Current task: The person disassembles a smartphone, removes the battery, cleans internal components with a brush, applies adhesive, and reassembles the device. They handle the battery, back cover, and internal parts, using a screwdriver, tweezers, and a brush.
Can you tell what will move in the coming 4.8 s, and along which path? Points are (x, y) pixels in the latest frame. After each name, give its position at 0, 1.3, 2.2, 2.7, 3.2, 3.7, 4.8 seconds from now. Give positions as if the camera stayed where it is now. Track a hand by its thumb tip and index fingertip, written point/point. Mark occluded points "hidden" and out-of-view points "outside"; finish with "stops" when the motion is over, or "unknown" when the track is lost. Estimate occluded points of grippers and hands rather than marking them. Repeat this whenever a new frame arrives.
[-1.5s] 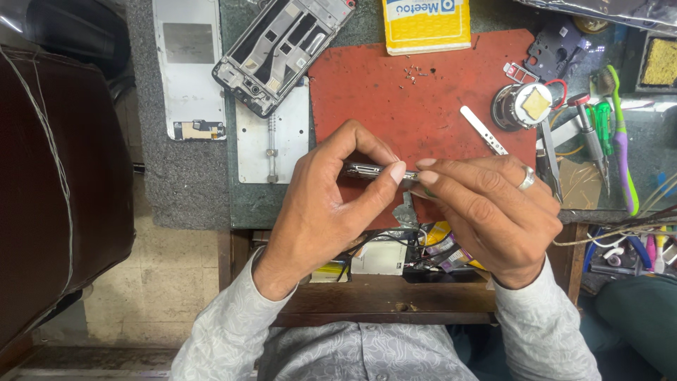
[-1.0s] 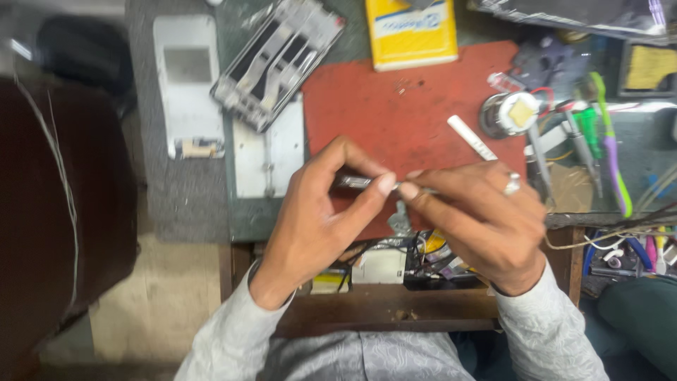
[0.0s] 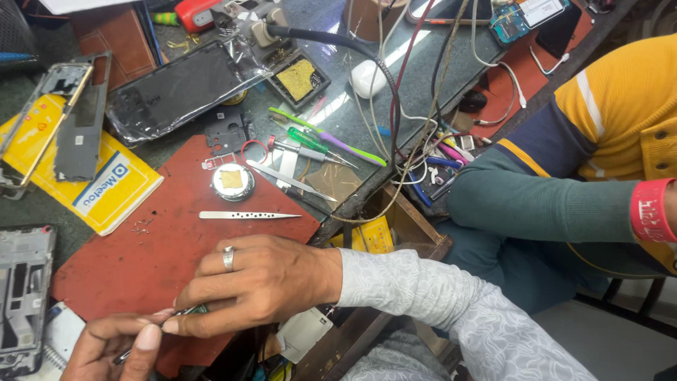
opened smartphone with exposed battery: (171, 317) (120, 347) (128, 357) outside (111, 363) (119, 339) (120, 350)
left hand: (149, 329)/(140, 324) (148, 321)/(143, 288) outside (206, 366)/(194, 323) (175, 358)/(197, 310) (222, 372)/(242, 332) (262, 374)/(269, 346)
right hand: (207, 313)/(169, 323) (203, 304)/(149, 324) (208, 268)/(183, 244) (208, 330)/(191, 293) (210, 340)/(170, 274) (221, 316)/(175, 252) (224, 142)/(170, 115)

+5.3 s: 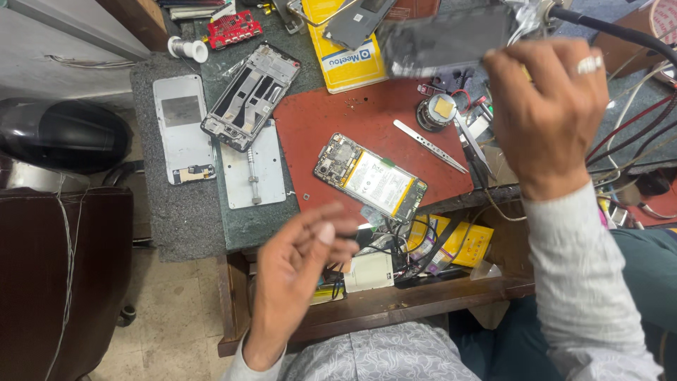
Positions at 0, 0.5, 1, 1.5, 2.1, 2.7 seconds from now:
dark grey phone back cover: (450, 42) (365, 225) (329, 215) (346, 194) (351, 198) (342, 197)
black plastic phone midframe: hidden (315, 234) (281, 229) (301, 210) (310, 194) (425, 142)
clear plastic sleeve: (461, 42) (379, 220) (456, 179) hidden hidden hidden
transparent film with grey patch: hidden hidden hidden hidden (341, 194) (366, 84)
left hand: (329, 228)/(340, 205) (316, 234)/(321, 205) (275, 231)/(283, 204) (292, 212)/(299, 184) (320, 215)/(310, 177) (314, 213)/(289, 168)
right hand: (507, 76)/(498, 69) (433, 219)/(463, 179) (516, 116)/(517, 112) outside/(543, 6) (376, 170)/(376, 163) (434, 101)/(429, 106)

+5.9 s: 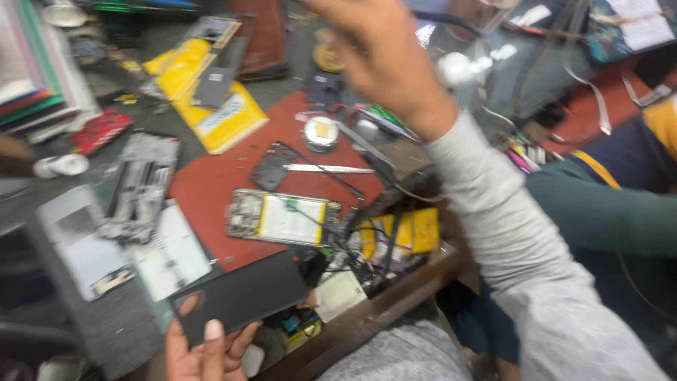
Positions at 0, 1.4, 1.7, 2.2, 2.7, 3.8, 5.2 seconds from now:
dark grey phone back cover: (241, 296) (217, 209) (177, 140) (197, 147) stops
black plastic phone midframe: (309, 177) (317, 179) (319, 175) (299, 201) (297, 204) (364, 115) (352, 105)
tiny square phone component: (228, 259) (228, 259) (228, 259) (228, 259) (228, 259) (222, 251) (256, 174)
left hand: (212, 324)/(195, 301) (162, 250)/(118, 224) (148, 179)/(101, 149) (160, 260)/(145, 229) (202, 258)/(181, 229) (218, 275)/(208, 252) (242, 204)/(211, 176)
right hand: (332, 42)/(311, 4) (358, 227)/(335, 212) (362, 214)/(343, 204) (345, 222)/(345, 211) (340, 225)/(338, 210) (408, 165)/(383, 146) (254, 167)/(249, 164)

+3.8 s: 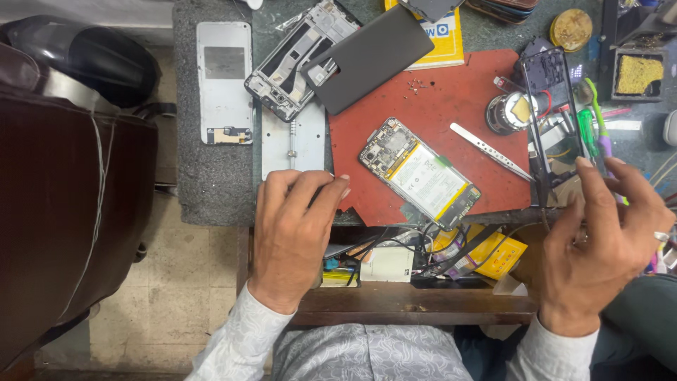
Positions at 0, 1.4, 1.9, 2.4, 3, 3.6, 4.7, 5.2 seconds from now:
black plastic phone midframe: (559, 127) (542, 93) stops
tiny square phone component: (345, 180) (416, 124) (418, 113) (397, 115) (390, 117) (395, 114) (397, 115) (396, 108)
left hand: (337, 202)/(344, 176) (399, 148)/(389, 103) (398, 145)/(389, 103) (398, 148)/(396, 107) (383, 159)/(394, 115) (385, 168)/(390, 114) (387, 167)/(390, 116) (379, 163)/(388, 117)
right hand: (587, 210)/(581, 177) (433, 118)/(424, 112) (427, 108)/(421, 105) (409, 111)/(408, 105) (402, 110)/(395, 101) (409, 112)/(399, 97) (418, 124)/(398, 105) (411, 108)/(397, 92)

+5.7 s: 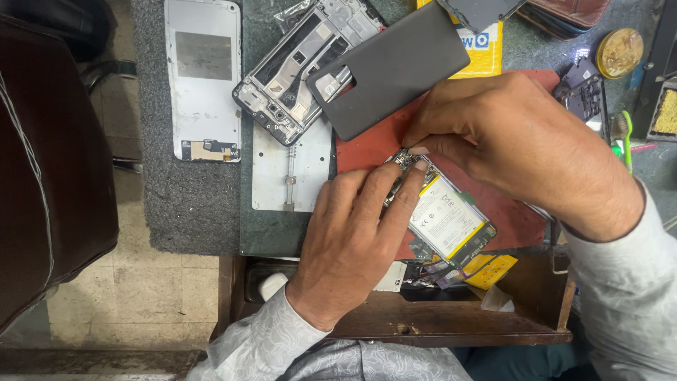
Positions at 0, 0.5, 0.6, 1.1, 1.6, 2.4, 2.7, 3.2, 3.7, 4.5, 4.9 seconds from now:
black plastic phone midframe: (587, 111) (587, 111) (587, 111) (587, 111) (587, 111) (587, 111) (587, 111) (587, 111) (633, 193) (446, 267) (476, 233)
left hand: (398, 212)/(418, 164) (400, 215)/(418, 164) (399, 215)/(419, 165) (402, 218)/(419, 165) (401, 211)/(418, 162) (408, 202)/(417, 159) (404, 198)/(413, 165) (385, 209)/(402, 171) (341, 244)/(355, 214) (363, 255)/(394, 223) (415, 214)/(420, 166)
right hand: (423, 156)/(418, 142) (426, 154)/(415, 142) (432, 149)/(408, 134) (427, 146)/(413, 143) (423, 131)/(406, 118) (428, 232)/(448, 194) (497, 222)/(529, 201) (563, 240)/(660, 192) (591, 244)/outside (470, 308)/(511, 249) (494, 304)/(542, 227)

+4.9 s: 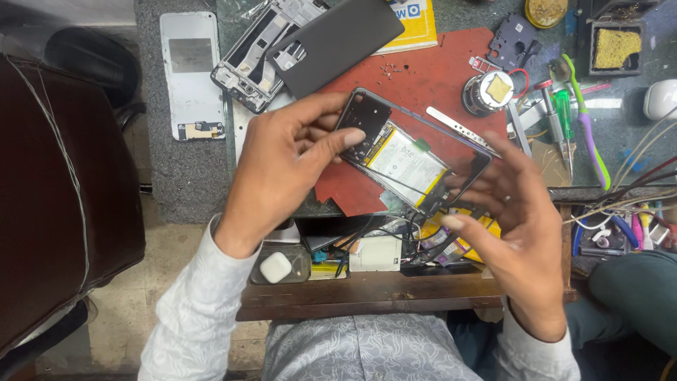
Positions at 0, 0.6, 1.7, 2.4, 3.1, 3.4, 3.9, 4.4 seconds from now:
opened smartphone with exposed battery: (402, 164) (398, 157) (399, 161) (402, 166) (402, 168) (400, 166) (403, 172) (388, 172)
black plastic phone midframe: (417, 151) (398, 155) (399, 159) (403, 164) (403, 166) (401, 164) (403, 167) (387, 169)
left hand: (358, 138)/(358, 99) (351, 120)/(349, 90) (351, 159)/(358, 120) (363, 172)/(394, 117) (359, 180)/(390, 105) (370, 184)/(384, 116) (372, 169)/(373, 148) (368, 177)/(370, 151)
right hand: (447, 218)/(480, 142) (422, 204)/(451, 145) (418, 214)/(452, 159) (424, 222)/(457, 160) (426, 223)/(460, 163) (427, 212)/(461, 164) (445, 185)/(464, 162) (404, 182)/(396, 149)

